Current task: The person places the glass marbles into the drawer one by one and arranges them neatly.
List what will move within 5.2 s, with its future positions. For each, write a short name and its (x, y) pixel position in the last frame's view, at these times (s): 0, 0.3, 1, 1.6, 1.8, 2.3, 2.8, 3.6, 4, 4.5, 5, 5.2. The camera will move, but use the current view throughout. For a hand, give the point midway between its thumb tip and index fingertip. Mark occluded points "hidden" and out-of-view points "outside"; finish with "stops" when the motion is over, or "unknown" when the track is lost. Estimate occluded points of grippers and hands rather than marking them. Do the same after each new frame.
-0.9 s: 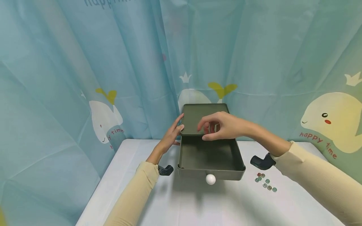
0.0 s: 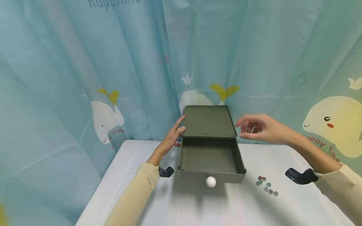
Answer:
right hand: (239, 133) (251, 136) (265, 147) (265, 162) (265, 166) (264, 174) (264, 177) (264, 181) (264, 181) (264, 181) (265, 180) (267, 177)

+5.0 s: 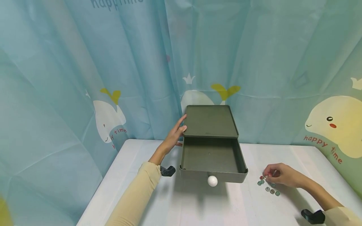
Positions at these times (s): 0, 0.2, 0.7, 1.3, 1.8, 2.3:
brownish glass marble: (265, 177) (268, 175) (266, 160) (265, 139) (262, 127) (250, 121)
right hand: (266, 180) (269, 177) (267, 162) (265, 142) (264, 130) (252, 124)

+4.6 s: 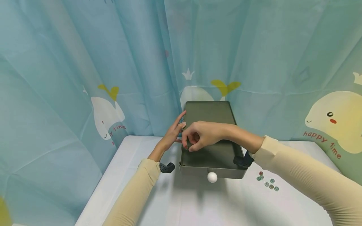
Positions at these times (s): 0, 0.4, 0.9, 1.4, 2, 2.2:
brownish glass marble: (187, 148) (187, 149) (187, 149) (186, 165) hidden hidden
right hand: (189, 150) (189, 151) (189, 152) (187, 149) (193, 144) (196, 142)

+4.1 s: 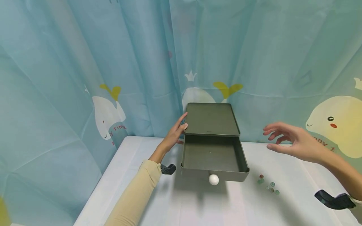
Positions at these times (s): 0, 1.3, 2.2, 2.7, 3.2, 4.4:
right hand: (267, 140) (276, 173) (278, 191) stops

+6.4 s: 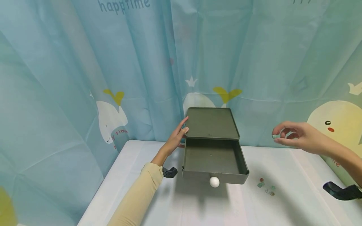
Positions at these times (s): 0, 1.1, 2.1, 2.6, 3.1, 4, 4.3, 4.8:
green glass marble: (275, 137) (236, 128) (197, 142) (190, 150) (190, 152) (188, 166) hidden hidden
right hand: (277, 141) (237, 130) (198, 145) (191, 152) (190, 154) (189, 154) (189, 152) (197, 145)

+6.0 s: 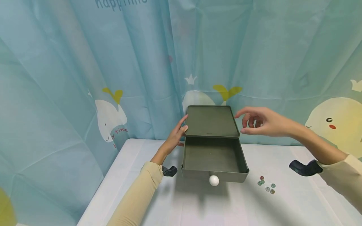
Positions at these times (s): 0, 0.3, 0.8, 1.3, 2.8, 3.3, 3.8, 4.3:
right hand: (240, 126) (252, 128) (267, 137) (272, 151) (274, 185) stops

